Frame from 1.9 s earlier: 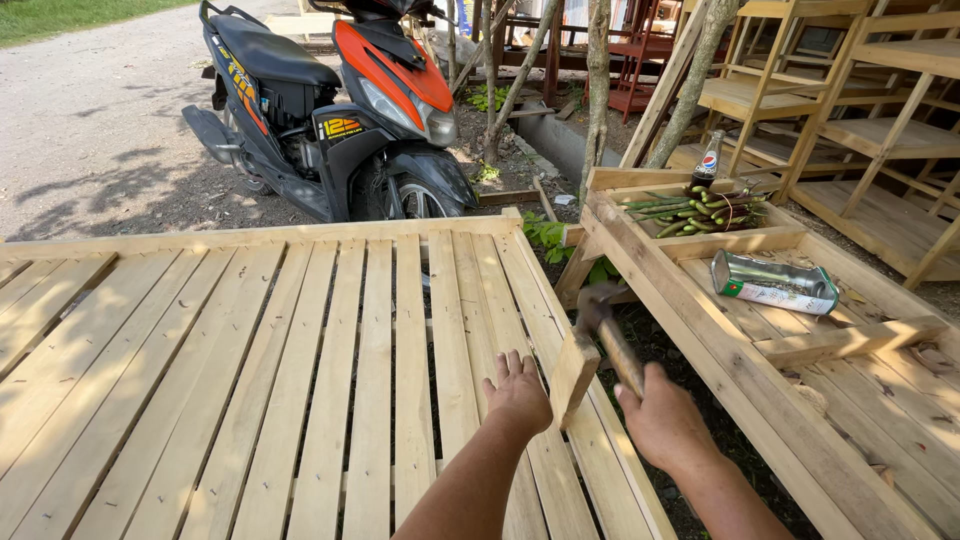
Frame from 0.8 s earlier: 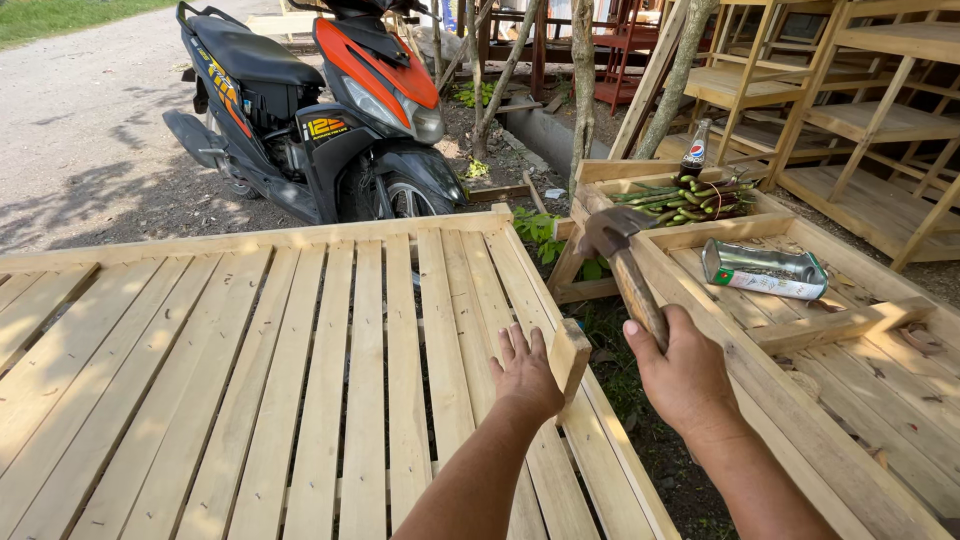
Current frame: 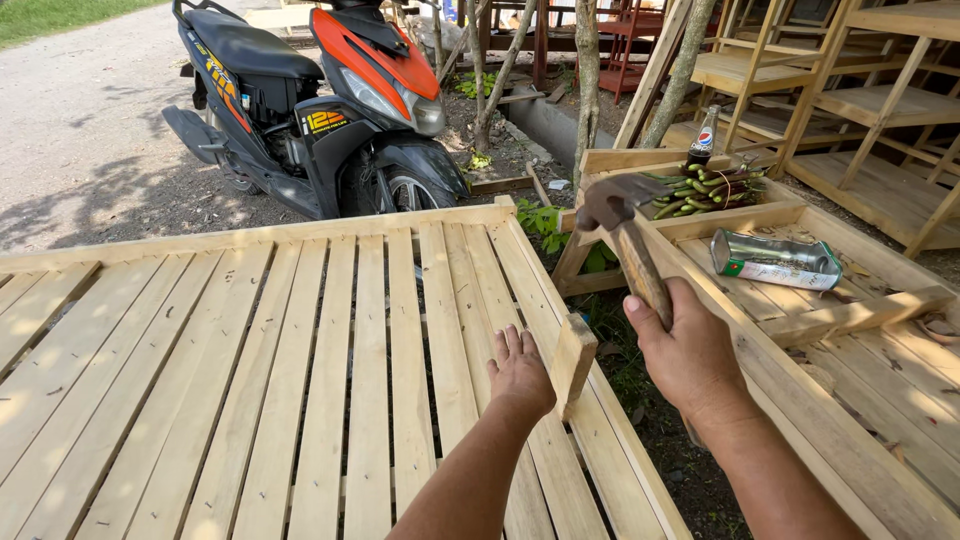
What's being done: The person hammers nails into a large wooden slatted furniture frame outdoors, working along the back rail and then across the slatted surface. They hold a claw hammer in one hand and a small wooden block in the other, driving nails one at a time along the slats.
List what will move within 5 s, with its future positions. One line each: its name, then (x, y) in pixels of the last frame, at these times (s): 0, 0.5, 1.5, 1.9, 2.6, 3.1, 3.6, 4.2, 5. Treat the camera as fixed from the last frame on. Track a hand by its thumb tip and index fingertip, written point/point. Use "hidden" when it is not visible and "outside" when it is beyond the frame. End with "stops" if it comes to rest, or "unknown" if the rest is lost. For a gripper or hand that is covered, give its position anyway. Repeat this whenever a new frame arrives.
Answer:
claw hammer with wooden handle: (638, 267) (608, 341) (674, 379) (645, 453) (662, 387) (645, 408) (631, 457) (619, 449) (628, 456)
small tapered wooden block: (571, 363) (571, 363) hidden hidden hidden hidden hidden hidden (621, 360)
left hand: (533, 383)/(521, 329) (532, 384)/(518, 332) (585, 365)/(584, 317) (581, 355)/(582, 320) (584, 360)/(586, 320) (588, 358)/(593, 316) (593, 352)/(594, 314) (597, 366)/(608, 333) (630, 387)/(613, 329)
right hand: (633, 303)/(649, 311) (609, 374)/(630, 380) (660, 404)/(661, 424) (646, 486)/(667, 487) (650, 424)/(660, 439) (646, 439)/(656, 454) (632, 471)/(653, 481) (619, 482)/(643, 493) (620, 473)/(646, 486)

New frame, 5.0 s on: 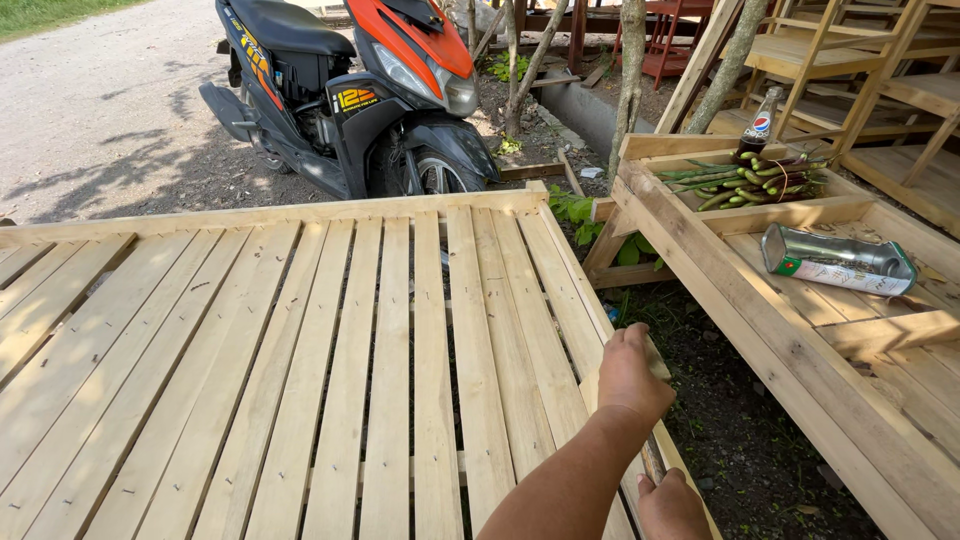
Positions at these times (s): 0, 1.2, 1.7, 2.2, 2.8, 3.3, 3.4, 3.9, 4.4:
claw hammer with wooden handle: (653, 457) (639, 444) (631, 440) (611, 469) (607, 492) (628, 437) (631, 430) (607, 489) (622, 486)
small tapered wooden block: (655, 360) (603, 318) (575, 329) (577, 353) (583, 353) (578, 353) stops
left hand: (662, 388)/(646, 326) (635, 334)/(595, 276) (594, 325)/(560, 270) (588, 330)/(561, 280) (602, 335)/(579, 278) (593, 331)/(563, 278) (585, 332)/(553, 280) (577, 334)/(542, 279) (594, 333)/(569, 274)
right hand: (644, 475)/(670, 490) (635, 483)/(655, 496) (627, 483)/(644, 496) (610, 508)/(629, 519) (600, 519)/(618, 522) (625, 468)/(635, 478) (629, 461)/(638, 469) (606, 514)/(625, 514) (620, 518)/(638, 520)

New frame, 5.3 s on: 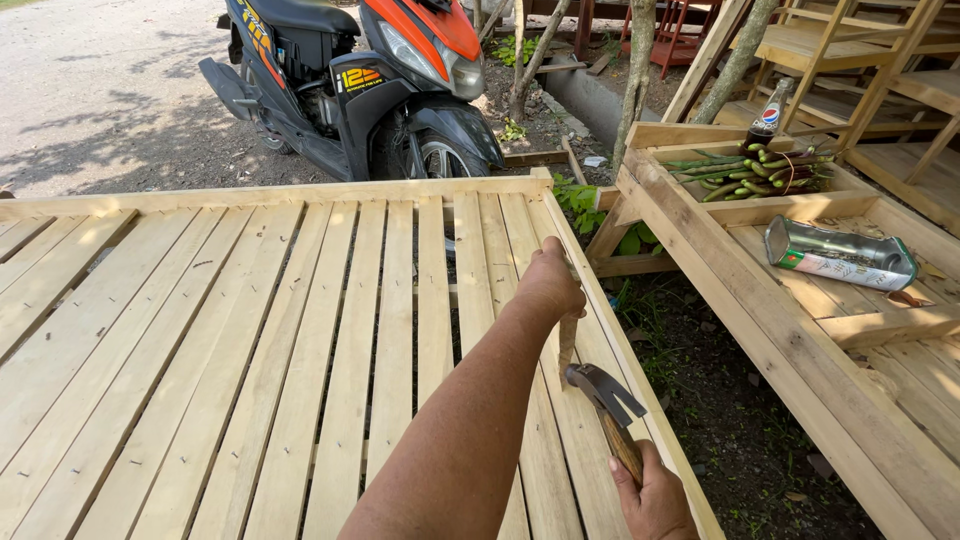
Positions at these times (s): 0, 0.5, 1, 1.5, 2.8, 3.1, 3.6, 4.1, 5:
claw hammer with wooden handle: (615, 429) (612, 449) (607, 441) (597, 444) (603, 337) (604, 317) (594, 327) (634, 436) (585, 477)
small tapered wooden block: (569, 327) (569, 339) (523, 334) (546, 341) (555, 343) (556, 325) (555, 334) (548, 326) (557, 321)
left hand: (582, 311)/(557, 259) (586, 321)/(561, 269) (540, 321)/(508, 266) (557, 329)/(534, 272) (582, 345)/(555, 292) (579, 343)/(550, 289) (579, 342)/(553, 296) (569, 343)/(547, 279) (578, 337)/(555, 273)
right hand: (616, 462)/(629, 472) (613, 478)/(633, 481) (605, 477)/(621, 498) (594, 477)/(610, 497) (598, 373)/(613, 389) (589, 362)/(608, 372) (591, 361)/(608, 371) (626, 470)/(627, 490) (578, 514)/(598, 517)

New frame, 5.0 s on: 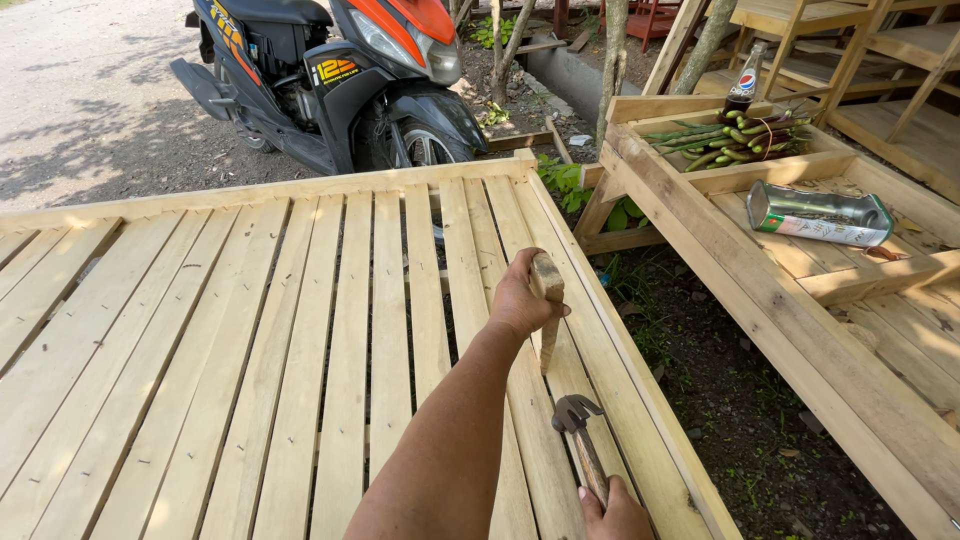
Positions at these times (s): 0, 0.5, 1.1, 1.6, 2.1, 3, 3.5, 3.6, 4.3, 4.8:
claw hammer with wooden handle: (586, 450) (575, 402) (576, 398) (585, 411) (582, 412) (592, 394) (588, 402) (573, 414) (572, 428) (560, 412)
small tapered wooden block: (549, 300) (566, 292) (563, 340) (557, 347) (559, 340) (555, 338) (553, 338) (553, 338) (590, 290) (564, 233)
left hand: (570, 314)/(544, 253) (581, 316)/(564, 242) (599, 282)/(575, 242) (579, 280)/(571, 262) (571, 273)/(567, 260) (567, 275)/(563, 260) (564, 279)/(560, 264) (564, 282)/(560, 267) (587, 308)/(576, 253) (591, 253)/(541, 192)
right hand: (581, 485)/(601, 487) (579, 432)/(601, 440) (582, 432)/(602, 441) (589, 444)/(611, 439) (584, 453)/(600, 450) (583, 440)/(594, 439) (583, 443)/(596, 445) (577, 443)/(597, 445) (569, 450)/(592, 447) (568, 456)/(593, 453)

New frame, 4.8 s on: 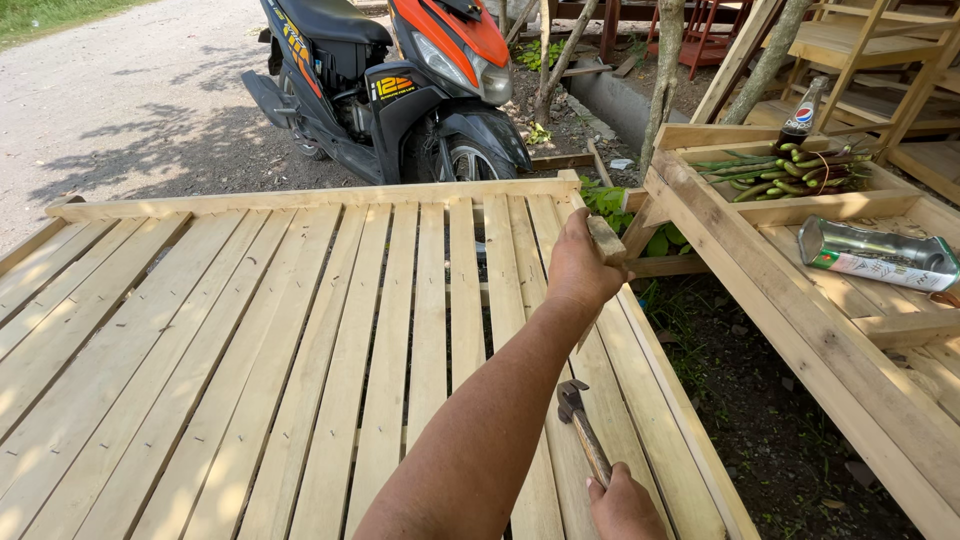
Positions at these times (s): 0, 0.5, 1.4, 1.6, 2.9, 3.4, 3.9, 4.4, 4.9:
claw hammer with wooden handle: (586, 435) (583, 436) (695, 326) (659, 326) (670, 343) (668, 340) (668, 344) (635, 342) (607, 324)
small tapered wooden block: (605, 255) (570, 281) (595, 303) (592, 297) (597, 306) (609, 307) (615, 322) (579, 319) (557, 325)
left hand: (631, 276)/(584, 213) (596, 300)/(558, 245) (611, 333)/(588, 264) (611, 331)/(585, 262) (614, 338)/(600, 269) (624, 341)/(606, 272) (626, 358)/(612, 293) (599, 348)/(579, 285) (582, 345)/(560, 285)
right hand: (592, 481)/(618, 481) (586, 481)/(612, 481) (682, 351)/(662, 373) (654, 351)/(648, 374) (661, 369)/(643, 392) (660, 367)/(647, 395) (654, 367)/(650, 392) (627, 374)/(628, 397) (610, 370)/(617, 392)

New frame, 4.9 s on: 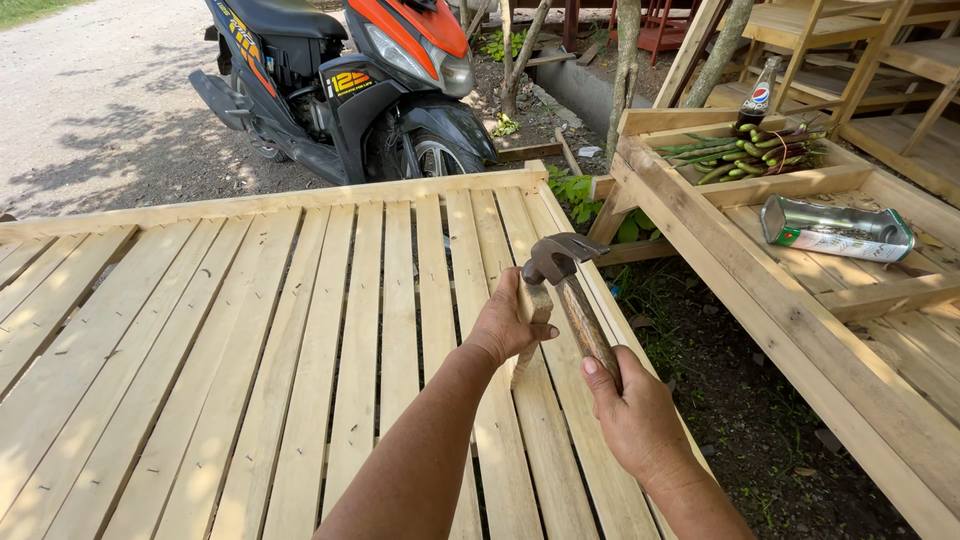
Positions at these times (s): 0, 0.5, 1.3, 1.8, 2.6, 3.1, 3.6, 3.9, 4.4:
claw hammer with wooden handle: (581, 315) (582, 319) (562, 471) (542, 487) (588, 455) (550, 456) (550, 450) (553, 422) (559, 416)
small tapered wooden block: (533, 318) (533, 318) (536, 312) (528, 316) (514, 318) (512, 319) (506, 317) (494, 316) (494, 311)
left hand: (558, 337)/(532, 278) (560, 337)/(534, 279) (562, 332)/(530, 269) (552, 334)/(536, 266) (537, 330)/(517, 263) (537, 330)/(515, 265) (527, 327)/(504, 264) (509, 334)/(488, 275) (516, 329)/(493, 267)
right hand: (585, 361)/(594, 382) (586, 366)/(596, 391) (569, 511)/(595, 501) (554, 512)/(579, 505) (587, 485)/(597, 488) (555, 492)/(572, 493) (564, 490)/(583, 489) (567, 468)/(577, 472) (569, 467)/(578, 475)

